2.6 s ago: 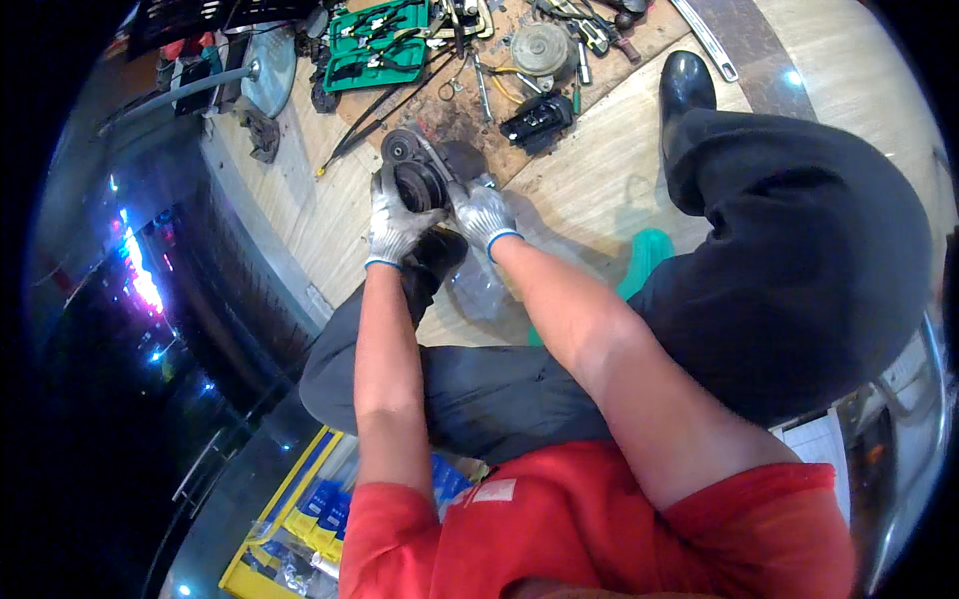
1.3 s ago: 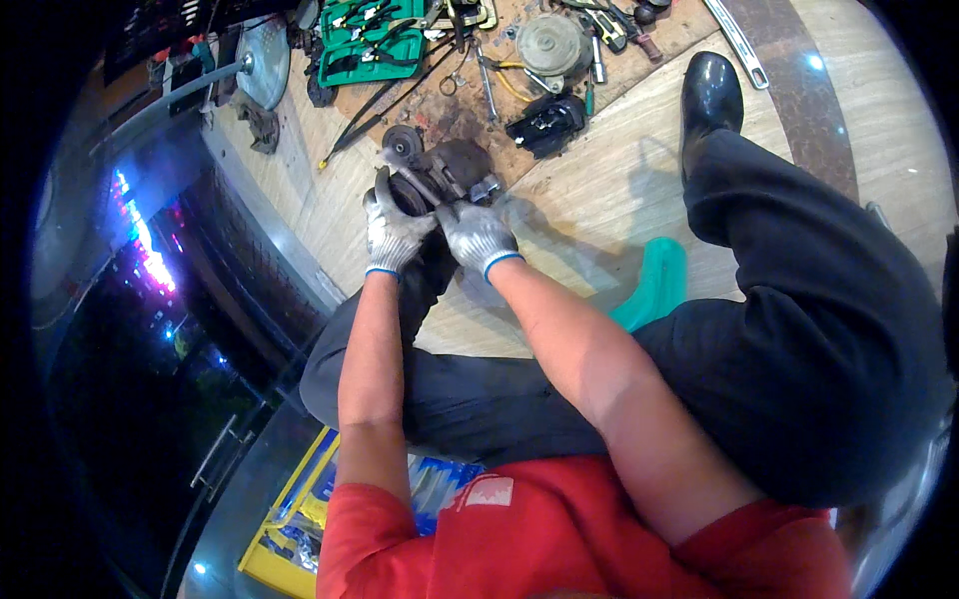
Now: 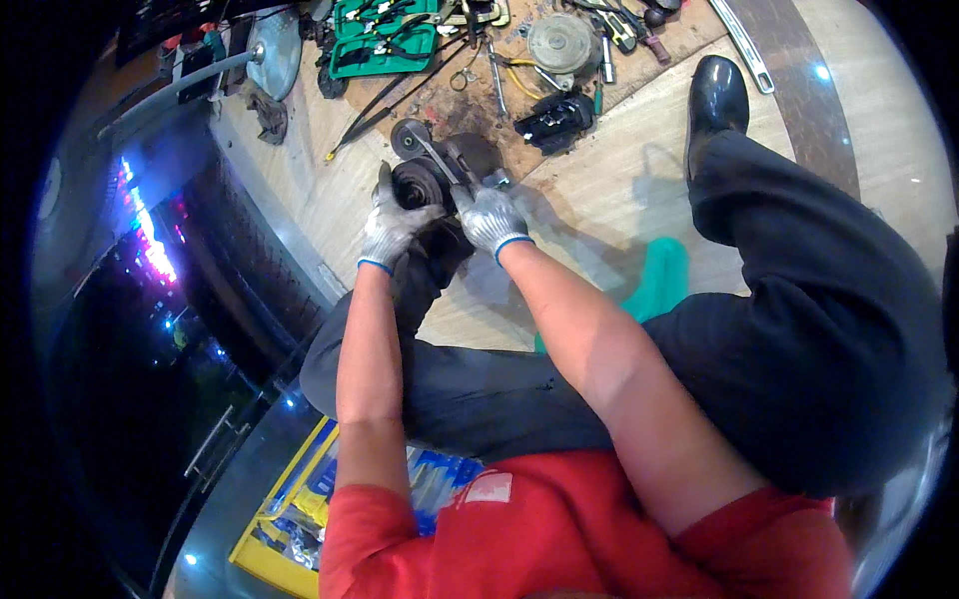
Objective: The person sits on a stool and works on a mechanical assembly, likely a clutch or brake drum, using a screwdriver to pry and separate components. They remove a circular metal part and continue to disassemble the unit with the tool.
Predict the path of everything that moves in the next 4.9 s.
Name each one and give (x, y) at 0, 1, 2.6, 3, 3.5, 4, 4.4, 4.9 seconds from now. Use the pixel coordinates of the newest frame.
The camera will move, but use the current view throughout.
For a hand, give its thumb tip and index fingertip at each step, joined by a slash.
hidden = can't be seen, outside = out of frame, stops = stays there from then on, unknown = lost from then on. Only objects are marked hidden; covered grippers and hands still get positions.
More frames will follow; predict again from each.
metal compressor assembly with pulley: (444, 175) (444, 170) (436, 170) (443, 175) (445, 173) (441, 178) (440, 177) (464, 170)
long flat screwdriver: (441, 163) (456, 146) (438, 159) (454, 133) (444, 132) (447, 150) (432, 149) (465, 124)
left hand: (436, 204)/(383, 168) (468, 193)/(396, 162) (457, 174)/(385, 182) (457, 192)/(384, 165) (464, 194)/(390, 161) (466, 196)/(391, 161) (467, 199)/(390, 166) (487, 178)/(427, 165)
right hand: (453, 191)/(468, 196) (484, 169)/(496, 168) (463, 173)/(484, 193) (465, 164)/(473, 159) (459, 158)/(460, 157) (457, 169)/(460, 163) (457, 165)/(463, 161) (490, 145)/(486, 132)

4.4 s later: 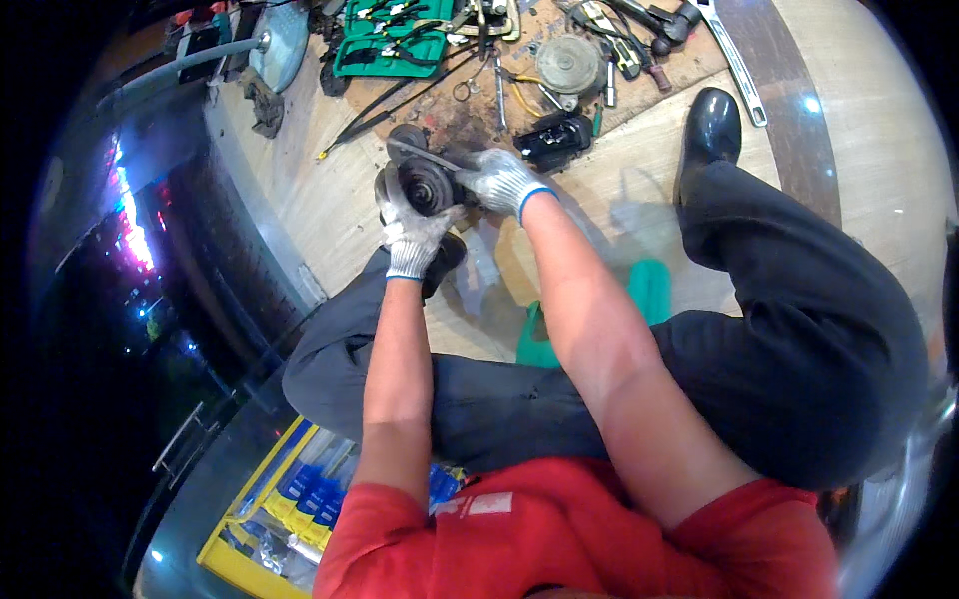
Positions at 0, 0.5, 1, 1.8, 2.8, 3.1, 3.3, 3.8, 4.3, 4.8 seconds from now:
metal compressor assembly with pulley: (435, 184) (459, 179) (427, 184) (423, 184) (436, 176) (438, 177) (436, 180) stops
long flat screwdriver: (430, 156) (465, 134) (414, 185) (433, 167) (453, 166) (443, 155) (445, 148) stops
left hand: (459, 207)/(386, 168) (482, 188)/(423, 171) (398, 194)/(396, 192) (382, 174)/(381, 175) (419, 194)/(378, 157) stops
right hand: (454, 174)/(459, 170) (487, 156)/(484, 143) (432, 210)/(428, 194) (453, 189)/(450, 188) (486, 153)/(483, 143) (478, 130)/(476, 121) (478, 121)/(471, 115) (482, 124)/(471, 118) stops

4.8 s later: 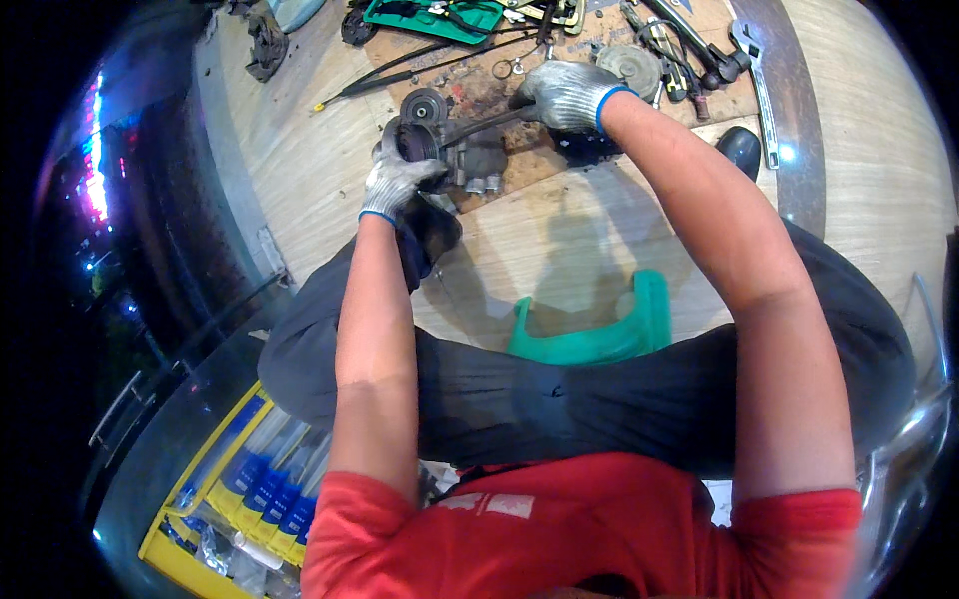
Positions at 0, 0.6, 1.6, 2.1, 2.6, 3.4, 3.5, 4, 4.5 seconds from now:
long flat screwdriver: (491, 123) (501, 111) (527, 125) (500, 114) (489, 121) (491, 125) (494, 122) (490, 115) (493, 139)
left hand: (441, 167)/(395, 119) (442, 165)/(400, 120) (449, 171)/(405, 105) (429, 155)/(391, 111) (432, 164)/(397, 104) (438, 161)/(398, 107) (437, 161)/(398, 109) (430, 146)/(399, 96) (443, 163)/(425, 98)
right hand: (531, 107)/(522, 101) (545, 133)/(540, 127) (559, 130)/(560, 120) (549, 104)/(548, 99) (532, 108)/(532, 106) (544, 114)/(538, 114) (546, 116)/(540, 116) (523, 119)/(532, 113) (541, 142)/(539, 140)

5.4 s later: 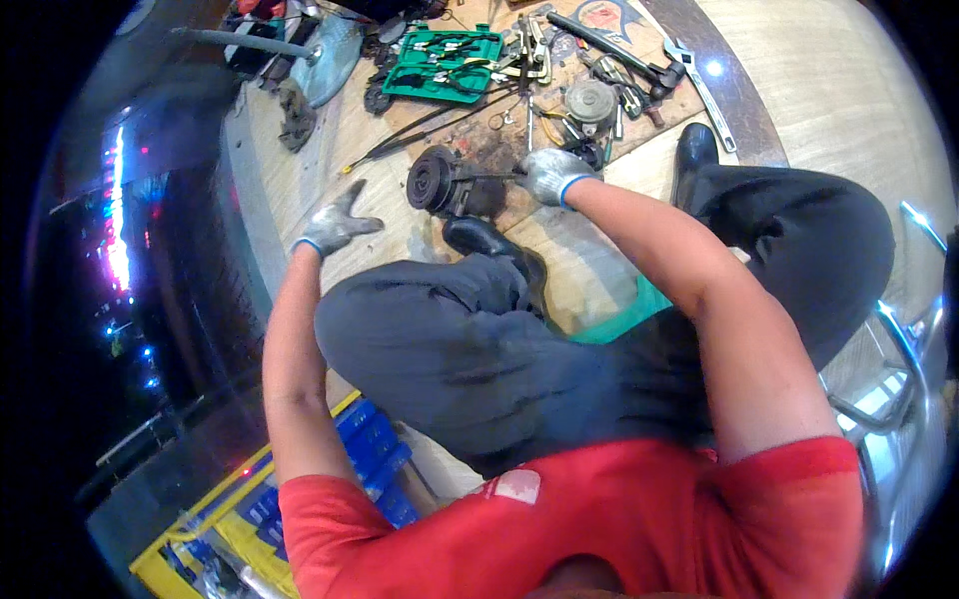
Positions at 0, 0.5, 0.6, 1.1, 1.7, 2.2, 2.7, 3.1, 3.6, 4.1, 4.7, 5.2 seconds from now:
left hand: (377, 225)/(354, 180) (452, 214)/(427, 154) (446, 216)/(424, 158) (438, 219)/(410, 175) (455, 202)/(429, 155) (456, 201)/(435, 150) (455, 202)/(433, 151) (456, 204)/(436, 151) (454, 206)/(433, 153) (454, 206)/(433, 152) (456, 203)/(438, 150) (464, 186)/(420, 153)
right hand: (532, 175)/(530, 176) (522, 187)/(524, 185) (517, 192)/(521, 189) (517, 189)/(525, 190) (520, 184)/(526, 182) (529, 195)/(527, 183) (525, 178)/(530, 175) (527, 181)/(530, 175) (527, 180)/(530, 176) (525, 176)/(526, 169) (539, 196)/(539, 176) (525, 182)/(534, 182)

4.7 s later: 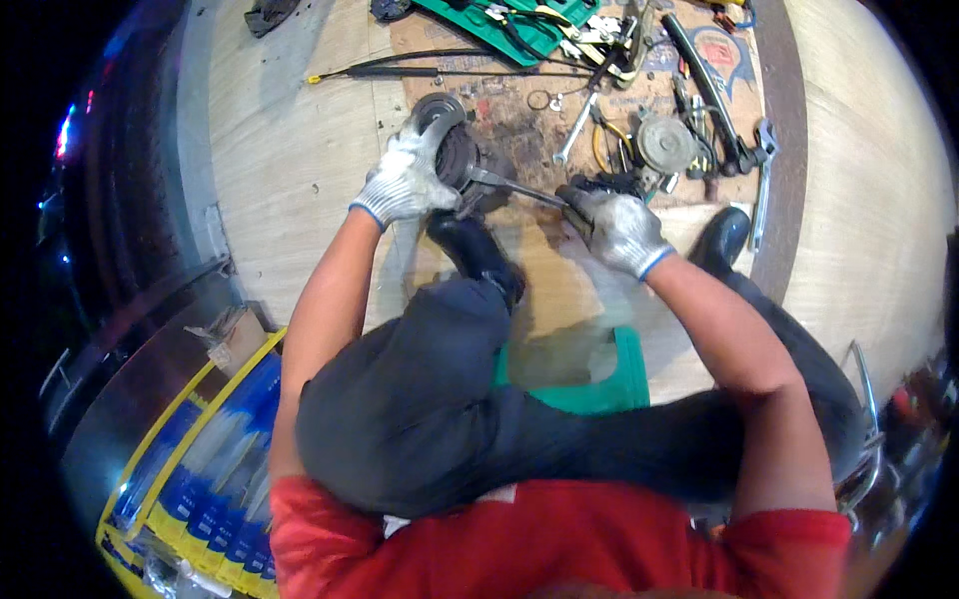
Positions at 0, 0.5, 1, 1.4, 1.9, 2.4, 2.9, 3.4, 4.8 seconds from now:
left hand: (453, 198)/(452, 118) (471, 181)/(423, 107) (452, 189)/(435, 109) (444, 191)/(438, 107) (445, 193)/(438, 109) (444, 194)/(437, 110) (450, 196)/(444, 116) (463, 185)/(430, 105) (444, 191)/(447, 107)
right hand: (560, 233)/(565, 203) (555, 217)/(559, 211) (567, 212)/(567, 204) (558, 214)/(558, 207) (557, 213)/(559, 206) (557, 213)/(560, 207) (568, 220)/(565, 210) (547, 225)/(550, 217) (551, 223)/(555, 221)

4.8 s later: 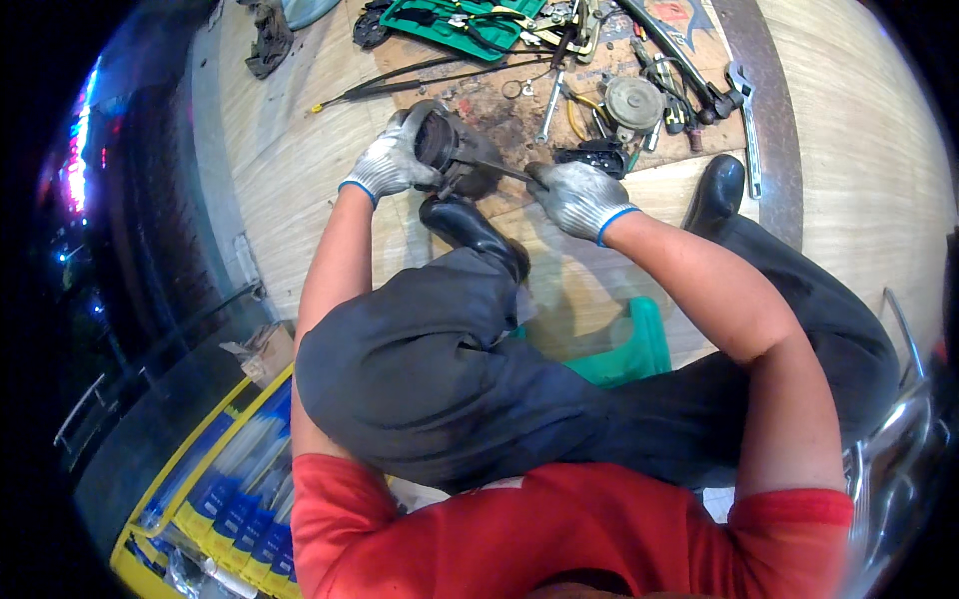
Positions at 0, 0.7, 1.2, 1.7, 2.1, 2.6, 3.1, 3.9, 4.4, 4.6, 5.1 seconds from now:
metal compressor assembly with pulley: (456, 156) (454, 153) (455, 158) (452, 148) (455, 153) (456, 152) (456, 153) (472, 134) (447, 154) (472, 136) (457, 148)
long flat screwdriver: (502, 169) (498, 171) (502, 180) (496, 171) (512, 167) (497, 170) (497, 170) (527, 161) (504, 170) (525, 158) (507, 177)
left hand: (436, 177)/(429, 104) (432, 176)/(427, 103) (436, 183)/(432, 110) (451, 162)/(397, 100) (436, 178)/(414, 99) (435, 173)/(431, 97) (435, 173)/(430, 98) (455, 165)/(452, 102) (444, 179)/(439, 101) (478, 153)/(476, 103) (442, 166)/(433, 98)
right hand: (534, 186)/(541, 187) (532, 190)/(533, 180) (540, 201)/(540, 187) (529, 191)/(531, 188) (545, 186)/(546, 189) (533, 187)/(538, 186) (534, 192)/(537, 188) (547, 189)/(550, 186) (539, 189)/(538, 174) (567, 183)/(569, 175) (545, 205)/(559, 200)

